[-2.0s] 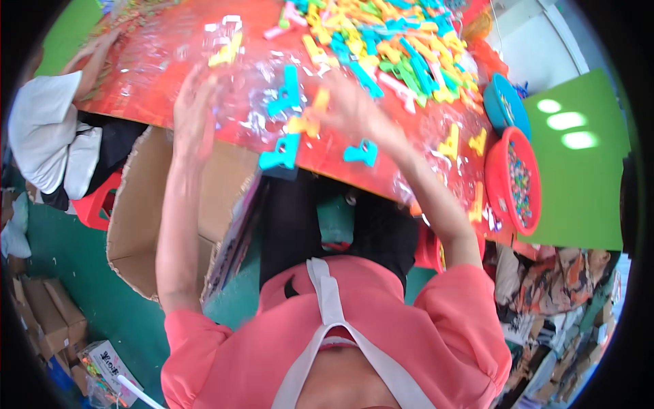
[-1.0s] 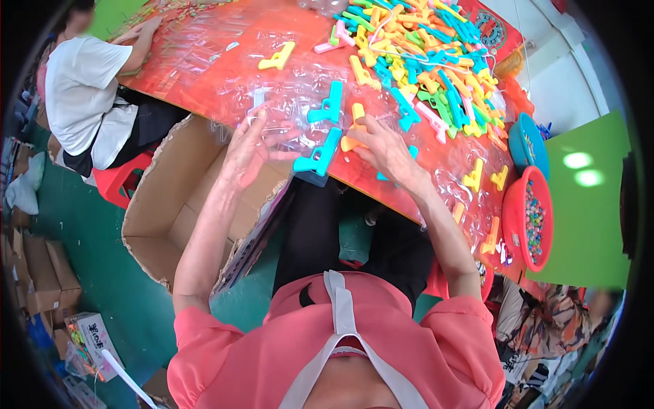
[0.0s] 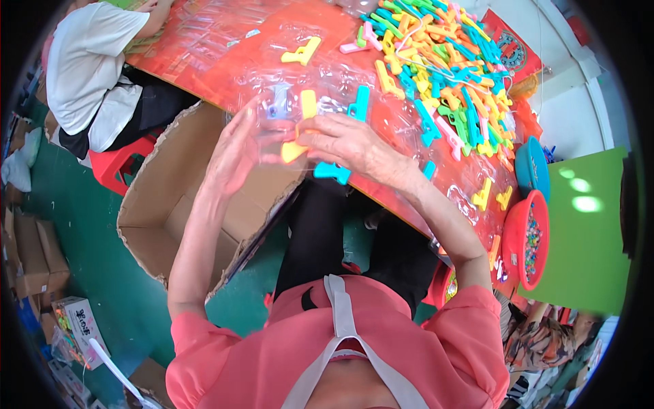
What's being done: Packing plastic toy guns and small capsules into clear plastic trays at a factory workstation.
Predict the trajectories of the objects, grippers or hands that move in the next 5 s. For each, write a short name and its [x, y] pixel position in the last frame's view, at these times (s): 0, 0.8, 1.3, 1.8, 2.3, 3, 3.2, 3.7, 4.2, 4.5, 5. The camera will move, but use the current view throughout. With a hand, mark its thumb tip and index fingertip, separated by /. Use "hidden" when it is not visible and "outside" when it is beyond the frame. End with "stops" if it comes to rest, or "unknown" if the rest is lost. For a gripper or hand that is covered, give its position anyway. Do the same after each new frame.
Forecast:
light orange toy gun: [304, 125] [218, 151] [195, 144] [254, 96] [271, 95] stops
clear plastic tray: [283, 123] [200, 144] [182, 141] [241, 89] [257, 86] [264, 83] stops
lavender toy gun in clear tray: [279, 102] [279, 102] [260, 104] [299, 51] stops
yellow toy gun in clear tray: [301, 52] [321, 26] [335, 28] stops
teal toy gun in clear tray: [359, 105] [359, 105] [359, 105] [359, 105] [359, 105] [386, 59] [405, 72] [408, 75] [346, 91] [352, 91] [352, 91]
clear plastic tray: hidden hidden hidden hidden hidden hidden hidden hidden hidden [376, 119] [424, 172]
left hand: [250, 105]/[271, 94] [164, 148]/[179, 137] [148, 138]/[161, 128] [221, 74]/[224, 67] [256, 79]/[251, 62] [306, 83]/[312, 63] [324, 88]/[331, 81] [305, 52]/[306, 46] [249, 94]/[263, 83] [306, 112]/[320, 104] [382, 207]/[404, 197]
right hand: [313, 160]/[301, 139] [309, 33]/[301, 22] [250, 105]/[240, 87] [310, 33]/[300, 30] [372, 74]/[378, 64] [412, 45]/[407, 44] [431, 58]/[424, 55] [436, 67]/[431, 66] [376, 63]/[377, 64] [401, 73]/[384, 74] [452, 189]/[445, 185]

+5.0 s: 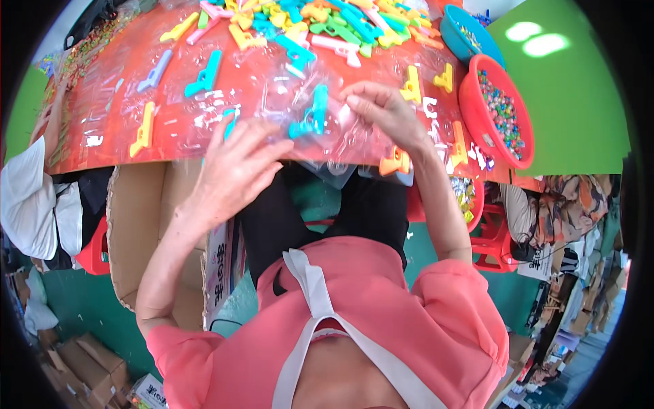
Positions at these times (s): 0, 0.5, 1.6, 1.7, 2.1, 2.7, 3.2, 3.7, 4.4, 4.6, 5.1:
pink toy gun: [338, 48] [338, 48] [320, 112] [333, 128] [345, 163] [268, 104] [178, 97] stops
clear plastic tray: [301, 102] [311, 95] [308, 149] [319, 159] [328, 189] [242, 107] [165, 94] stops
teal toy gun in clear tray: [295, 55] [295, 55] [295, 55] [295, 55] [295, 55] [295, 55] [297, 55] [352, 28] [439, 76] [419, 76] [384, 63]
small pink toy gun: hidden hidden hidden hidden hidden hidden [294, 40] [294, 40] [307, 45] [308, 31] [290, 36]
left hand: [272, 165]/[285, 144] [300, 163]/[258, 121] [271, 127]/[277, 112] [275, 137]/[284, 121] [276, 144]/[296, 132] [210, 118]/[201, 96] [136, 94]/[125, 80] [304, 155]/[307, 120] [316, 57]/[312, 41] [309, 51]/[309, 42] [291, 49]/[294, 35]
right hand: [349, 100]/[341, 101] [357, 90]/[352, 88] [320, 136]/[319, 99] [322, 145]/[328, 114] [325, 162]/[312, 127] [297, 92]/[295, 69] [313, 53]/[314, 48] [375, 32]/[371, 36] [459, 88]/[454, 90] [441, 83]/[438, 87] [405, 67]/[406, 76]

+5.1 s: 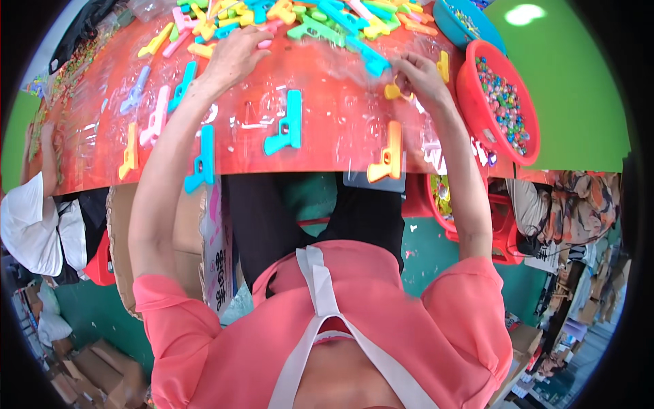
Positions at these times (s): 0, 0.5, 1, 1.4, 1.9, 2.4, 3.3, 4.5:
teal toy gun in clear tray: [369, 57] [358, 59] [288, 64] [290, 66] [291, 59] stops
teal toy gun in clear tray: [287, 125] [294, 134] [298, 158] [291, 151] [281, 143] [277, 155] stops
orange toy gun in clear tray: [388, 155] [388, 155] [388, 155] [388, 155] [388, 155] [388, 155] [388, 155] [369, 230]
yellow toy gun in clear tray: [394, 91] [394, 91] [394, 91] [394, 91] [394, 91] [394, 91] [394, 91] [370, 110]
left hand: [268, 52]/[270, 37] [307, 160]/[297, 111] [323, 191]/[306, 127] unknown
right hand: [392, 60]/[394, 69] [382, 65]/[383, 72] [305, 61]/[311, 68] [312, 67]/[325, 69] [360, 129]/[363, 97] [340, 113]/[350, 85] [414, 110]/[424, 96] [356, 124]/[356, 110]

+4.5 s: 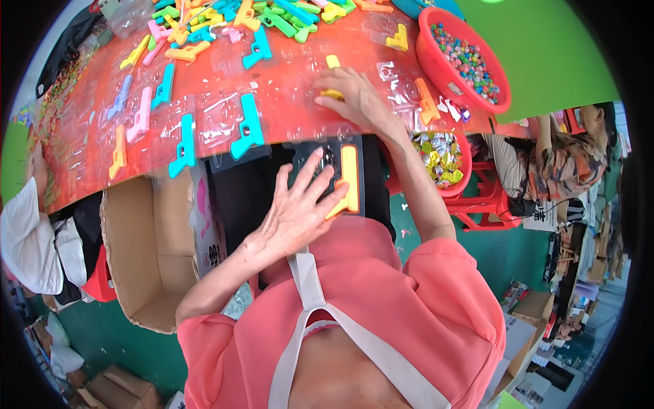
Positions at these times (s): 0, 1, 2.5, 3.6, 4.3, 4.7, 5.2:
orange toy gun in clear tray: [346, 184] [400, 175] [296, 62] stops
yellow-lidded egg capsule: hidden hidden hidden hidden hidden [264, 78] [281, 119]
yellow-lidded egg capsule: hidden hidden hidden [368, 157] [375, 104] [231, 99] [245, 134]
yellow-lidded egg capsule: hidden hidden hidden hidden [384, 135] [256, 118] [268, 158]
left hand: [326, 218]/[346, 186] [365, 150]/[367, 133] [233, 41]/[228, 41] [378, 147]/[379, 168] [398, 103]/[401, 108] [252, 83]/[256, 89] [265, 120]/[269, 118]
right hand: [323, 97]/[322, 84] [426, 134]/[419, 127] [450, 149]/[452, 153] [429, 170]/[432, 160] [408, 121]/[415, 96] [343, 54]/[340, 62] [347, 58]/[350, 59]

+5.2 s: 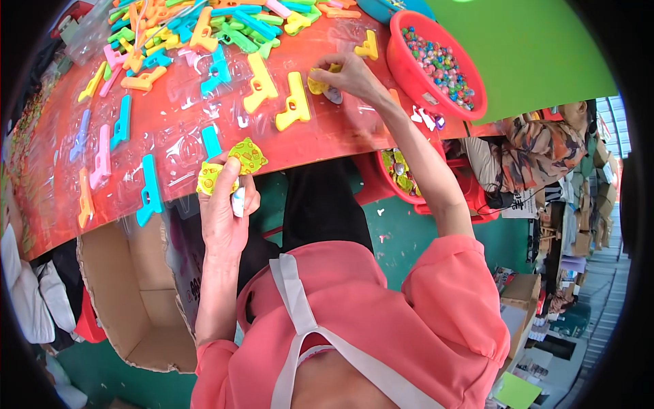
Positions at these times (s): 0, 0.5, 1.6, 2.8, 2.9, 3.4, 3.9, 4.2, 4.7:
yellow-lidded egg capsule: [318, 84] [369, 88] stops
yellow-lidded egg capsule: hidden [331, 56] [325, 32] [355, 33] stops
yellow-lidded egg capsule: [333, 95] [329, 95] [329, 95] [307, 64] [276, 58] [234, 72] stops
yellow-lidded egg capsule: [247, 156] [259, 163] [293, 168] [273, 165] [266, 162] [234, 150] [244, 164] [211, 141] [186, 155]
yellow-lidded egg capsule: [211, 178] [222, 183] [252, 180] [230, 186] [224, 184] [195, 182] [206, 191] [180, 222] [191, 214]
yellow-lidded egg capsule: [238, 201] [250, 206] [276, 205] [261, 210] [255, 207] [228, 199] [239, 211] [211, 236] [217, 239]
left hand: [230, 160]/[234, 156] [242, 166]/[246, 159] [275, 170]/[277, 163] [255, 171]/[256, 166] [248, 169]/[250, 164] [213, 161]/[214, 155] [227, 173]/[228, 168] [194, 201]/[197, 198] [213, 202]/[216, 211]
right hand: [314, 74]/[316, 74] [338, 51]/[338, 50] [321, 36]/[322, 35] [312, 62]/[309, 56] [281, 62]/[287, 51] [232, 85]/[249, 70] [236, 164]/[228, 148] [207, 135]/[213, 133] [185, 174]/[188, 160]

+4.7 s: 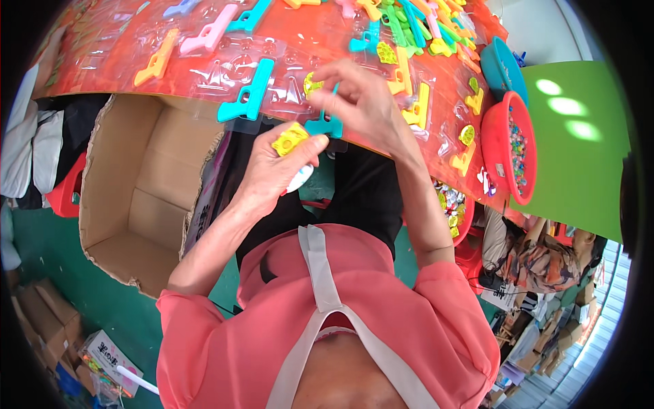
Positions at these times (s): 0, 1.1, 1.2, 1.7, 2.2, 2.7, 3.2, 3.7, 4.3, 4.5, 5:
yellow-lidded egg capsule: [289, 139] [411, 81] stops
yellow-lidded egg capsule: [299, 178] [346, 199] [346, 200] [339, 131] [270, 107] [240, 69] stops
yellow-lidded egg capsule: hidden [343, 171] [344, 172] [320, 137] [267, 135] [209, 129] [214, 55] [192, 11] [204, 13] stops
left hand: [322, 142]/[315, 151] [373, 171]/[376, 172] [373, 170]/[376, 172] [326, 94]/[333, 89] [247, 90]/[274, 87] [177, 106]/[220, 89] [157, 53]/[207, 29] [186, 3]/outside outside [260, 9]/[267, 2] [398, 185]/[406, 180]
right hand: [313, 100]/[320, 90] [422, 85]/[427, 83] [419, 82]/[425, 82] [351, 159]/[351, 110] [266, 111]/[260, 99] [234, 54]/[233, 44] [219, 54]/[209, 47] [267, 58]/[256, 37] [493, 211]/[490, 208] [440, 220]/[450, 216] [444, 210]/[450, 207]

